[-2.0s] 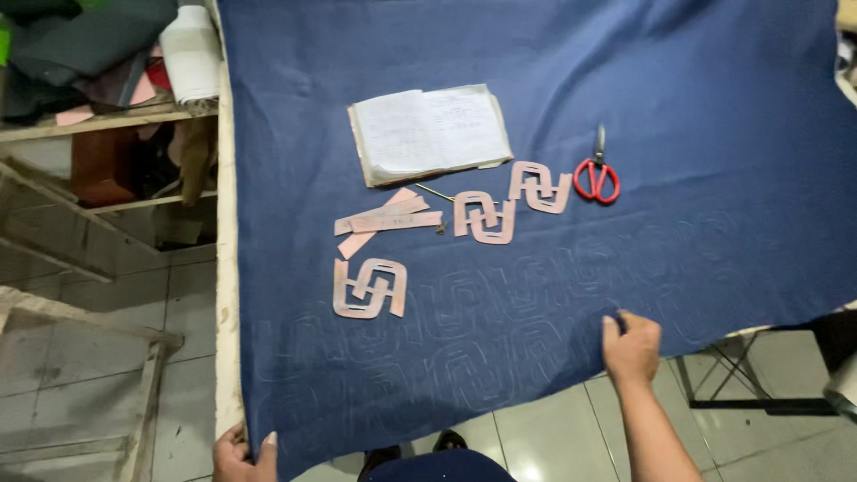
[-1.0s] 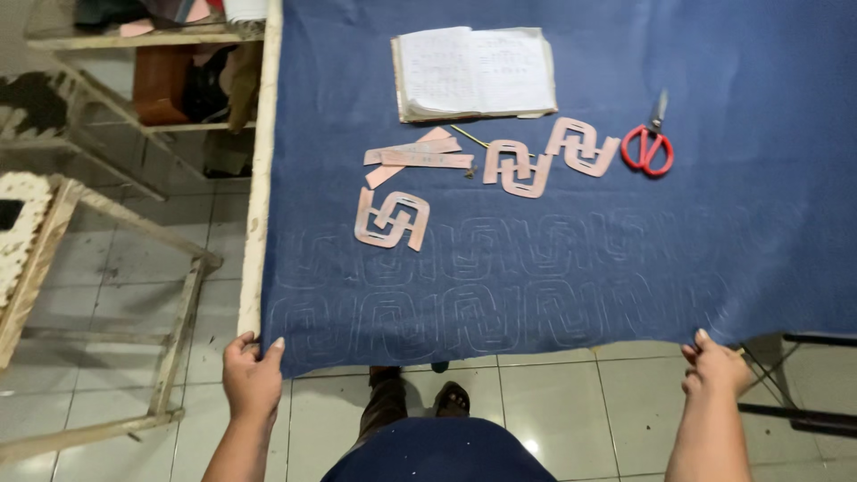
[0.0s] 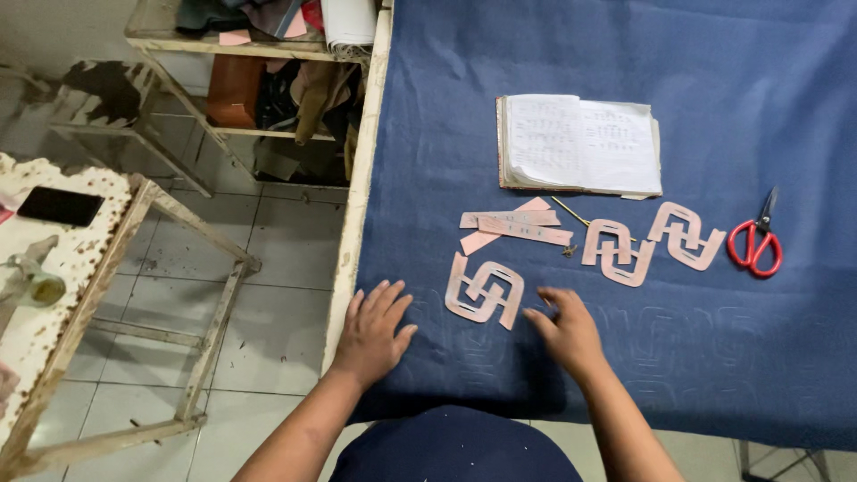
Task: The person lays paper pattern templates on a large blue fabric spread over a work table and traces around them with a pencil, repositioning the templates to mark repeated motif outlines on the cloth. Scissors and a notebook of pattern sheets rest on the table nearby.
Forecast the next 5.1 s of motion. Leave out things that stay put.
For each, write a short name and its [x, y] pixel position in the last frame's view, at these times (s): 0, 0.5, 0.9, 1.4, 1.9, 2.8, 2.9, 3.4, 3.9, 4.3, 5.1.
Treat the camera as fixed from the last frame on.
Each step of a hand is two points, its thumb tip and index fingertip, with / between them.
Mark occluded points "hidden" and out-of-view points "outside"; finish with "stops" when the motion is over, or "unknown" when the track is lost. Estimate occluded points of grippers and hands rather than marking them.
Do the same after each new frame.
pink interlocking-link template: [485, 291] [452, 284] [376, 222] [328, 195] [406, 213] [395, 200] [394, 200] [393, 197] [387, 191] [383, 187] [383, 183]
thin yellow marking pencil: hidden hidden hidden hidden [455, 214] [457, 199] [457, 198] [455, 199] [450, 193] stops
left hand: [412, 329]/[407, 298] [358, 293]/[359, 268] [390, 251]/[388, 225] [309, 207]/[328, 204] [351, 233]/[350, 212] [358, 229]/[358, 215] [357, 229]/[357, 215] [356, 224]/[357, 211] [351, 224]/[351, 205] [348, 219]/[348, 201] [347, 213]/[346, 200]
right hand: [530, 313]/[544, 291] [473, 282]/[487, 279] [418, 229]/[411, 235] [461, 203]/[465, 200] [441, 222]/[446, 222] [438, 212]/[448, 189] [437, 211]/[447, 189] [437, 209]/[444, 186] [431, 209]/[439, 179] [428, 205]/[436, 176] [426, 203]/[435, 173]

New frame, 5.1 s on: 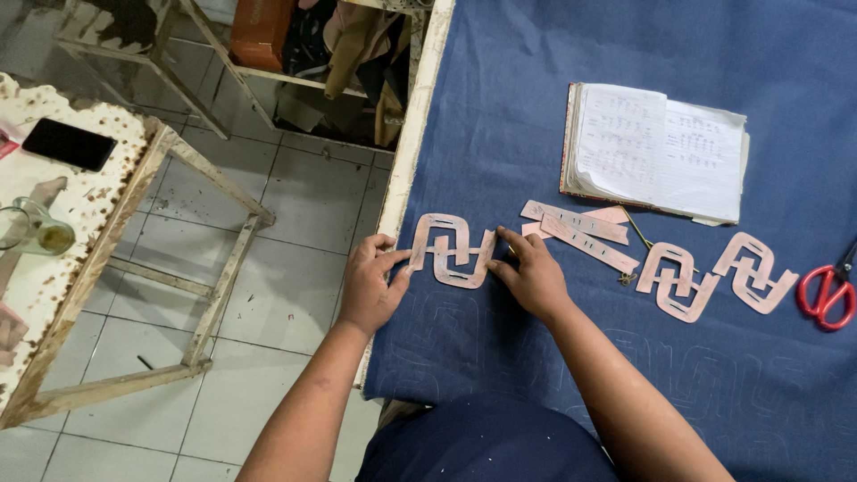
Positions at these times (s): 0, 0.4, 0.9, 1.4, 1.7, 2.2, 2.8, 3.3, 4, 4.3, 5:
thin yellow marking pencil: [513, 249] [513, 252] [513, 256] [421, 248] [413, 256] [421, 225] [446, 212] [472, 250] [478, 259] [467, 262] [461, 242]
left hand: [407, 272]/[407, 256] [409, 272]/[411, 258] [443, 269]/[434, 254] [466, 288]/[452, 254] [470, 290]/[455, 257] [458, 279]/[447, 246] [455, 281]/[452, 247] [453, 283]/[452, 249] [435, 273]/[439, 256] stops
right hand: [490, 264]/[501, 228] [492, 266]/[502, 230] [492, 267]/[503, 233] [418, 241]/[419, 239] [406, 253]/[410, 252] [421, 219]/[418, 221] [447, 211]/[447, 209] [476, 250]/[476, 246] [481, 265]/[481, 259] [472, 267]/[471, 263] [462, 241]/[466, 237]

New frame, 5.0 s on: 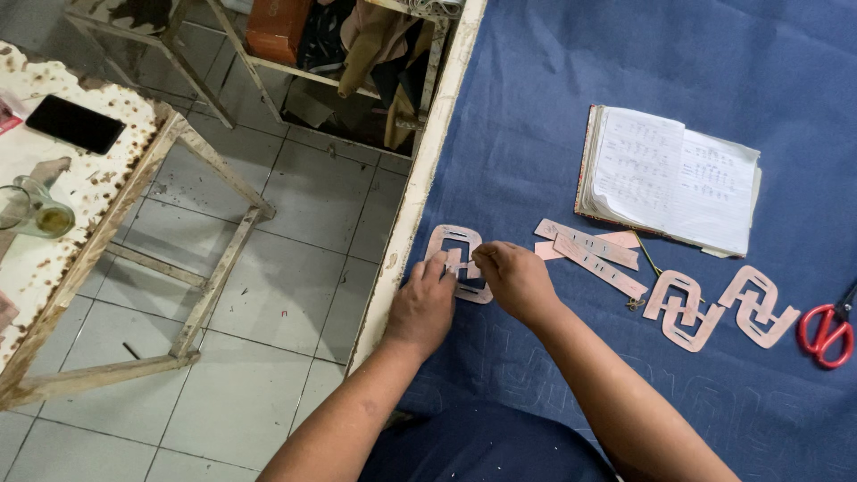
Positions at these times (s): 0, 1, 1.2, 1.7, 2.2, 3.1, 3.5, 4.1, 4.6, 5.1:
thin yellow marking pencil: [475, 258] [464, 260] [464, 262] [448, 283] [436, 282] [456, 249] [473, 248] [471, 270] [497, 267] [501, 251]
left hand: [449, 284]/[449, 274] [433, 281]/[436, 266] [431, 265]/[439, 257] [429, 267]/[437, 249] [426, 269]/[437, 248] [436, 264]/[439, 257] [444, 267]/[440, 259] [450, 285]/[454, 254] [455, 290]/[471, 258] [455, 287]/[471, 259]
right hand: [477, 257]/[480, 253] [463, 260]/[464, 256] [465, 264]/[464, 260] [452, 283]/[445, 278] [440, 292]/[435, 284] [461, 250]/[461, 245] [473, 249]/[472, 244] [475, 275]/[473, 268] [499, 269]/[499, 265] [504, 254]/[505, 249]

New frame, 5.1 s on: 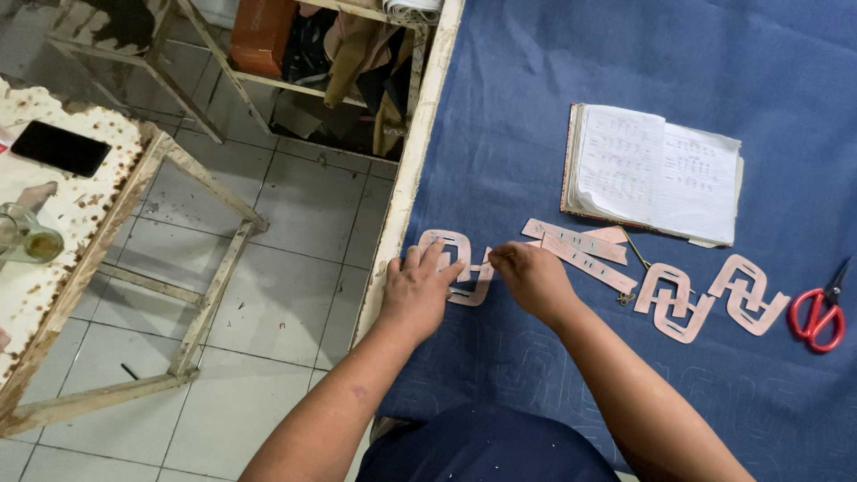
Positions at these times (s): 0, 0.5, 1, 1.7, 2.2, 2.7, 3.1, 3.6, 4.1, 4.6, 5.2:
pink interlocking-link template: [455, 268] [457, 267] [456, 264] [457, 264] [457, 261] [457, 262] [458, 262] [458, 264] [456, 264] [456, 264] [473, 304]
thin yellow marking pencil: [491, 254] [508, 244] [509, 249] [474, 299] [454, 288] [454, 270] [456, 290] [478, 290] [463, 233] [463, 231] hidden
left hand: [448, 292]/[462, 264] [448, 292]/[460, 262] [446, 290]/[461, 261] [446, 290]/[442, 268] [421, 270]/[434, 254] [421, 273]/[433, 260] [444, 288]/[434, 264] [445, 287]/[435, 266] [434, 273]/[436, 260] [434, 275]/[437, 257] [446, 300]/[437, 266]
right hand: [494, 257]/[495, 252] [510, 243]/[509, 239] [513, 254]/[508, 248] [472, 308]/[471, 303] [455, 293]/[454, 290] [455, 278]/[457, 273] [465, 295]/[460, 290] [479, 295]/[476, 291] [466, 235]/[464, 230] [468, 230]/[462, 227] [512, 287]/[520, 257]

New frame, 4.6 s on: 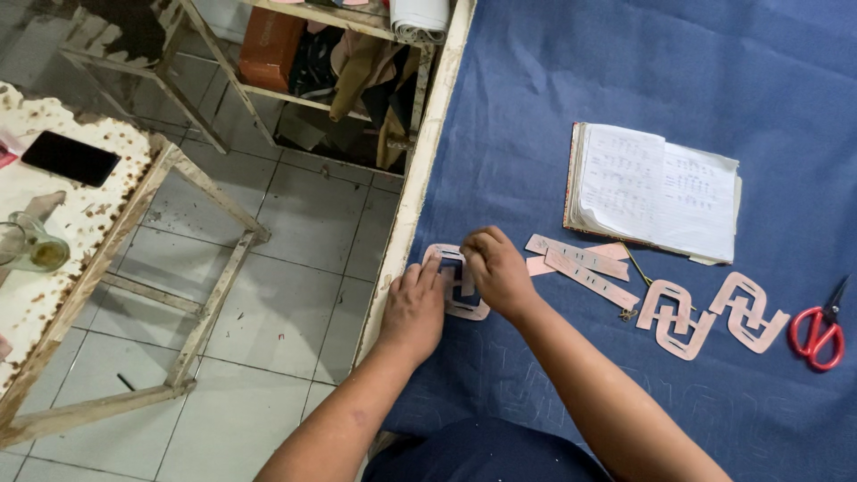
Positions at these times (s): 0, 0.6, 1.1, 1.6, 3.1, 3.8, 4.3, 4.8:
pink interlocking-link template: [459, 281] [477, 322] [478, 322] [478, 322] [478, 322] [482, 317] [503, 369] [542, 307]
pink interlocking-link template: [676, 319] [676, 319] [676, 319] [676, 319] [740, 213] [746, 223] stops
pink interlocking-link template: [749, 312] [749, 312] [749, 312] [749, 312] [823, 272] [818, 281] stops
open notebook: [653, 191] [653, 191] [670, 189] [666, 128] stops
pink paper strip: [591, 278] [591, 278] [608, 243] [684, 200] stops
pink paper strip: [577, 256] [577, 256] [578, 231] [648, 189] stops
pink paper strip: [576, 260] [588, 270] [595, 261] [637, 209] stops
small brass metal trinket: [627, 315] [627, 315] [627, 315] [627, 315] [627, 315] [681, 231] stops
thin yellow marking pencil: [467, 249] hidden hidden hidden hidden [607, 275] [520, 320] hidden
left hand: [438, 293]/[441, 274] [449, 317]/[441, 283] [451, 323]/[441, 287] [441, 321]/[432, 286] [438, 324]/[429, 289] [456, 320]/[439, 298] [483, 348]/[470, 312] [500, 332]/[497, 303]
right hand: [472, 248]/[466, 245] [515, 305]/[523, 275] [616, 255]/[630, 220] [646, 175]/[656, 152] [725, 244]/[751, 225] [611, 280]/[619, 246] [519, 335]/[525, 314] [580, 299]/[579, 296]

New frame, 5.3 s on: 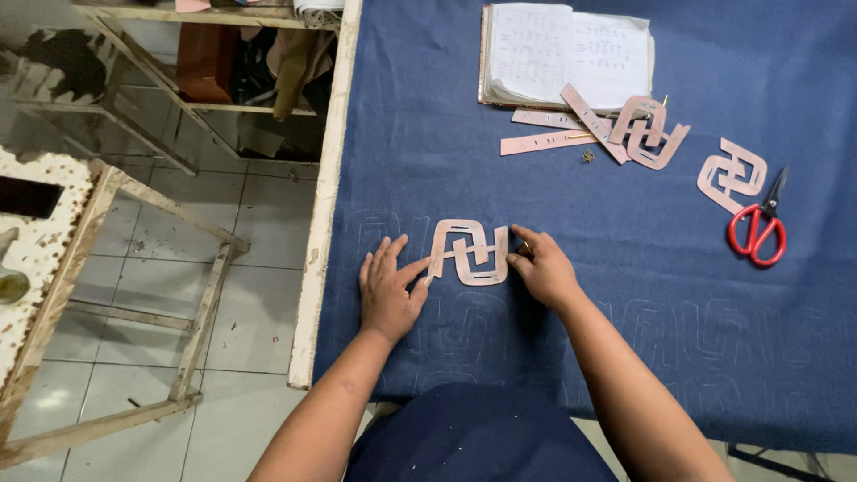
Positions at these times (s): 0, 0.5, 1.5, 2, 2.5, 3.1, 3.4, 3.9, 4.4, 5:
thin yellow marking pencil: hidden hidden hidden hidden hidden [504, 232] [441, 239] [432, 258] [458, 213] [501, 245]
left hand: [425, 283]/[429, 262] [425, 281]/[429, 262] [426, 282]/[430, 263] [426, 282]/[429, 264] [429, 281]/[433, 267] [477, 288]/[479, 265] [476, 293]/[472, 266] [477, 299]/[472, 279] [474, 290]/[482, 263] [471, 289]/[480, 265]
right hand: [509, 257]/[514, 224] [510, 259]/[508, 223] [510, 260]/[509, 226] [508, 260]/[507, 225] [508, 261]/[508, 226] [502, 233]/[500, 221] [441, 241]/[443, 238] [430, 254]/[433, 254] [456, 212]/[458, 212] [503, 243]/[505, 238]

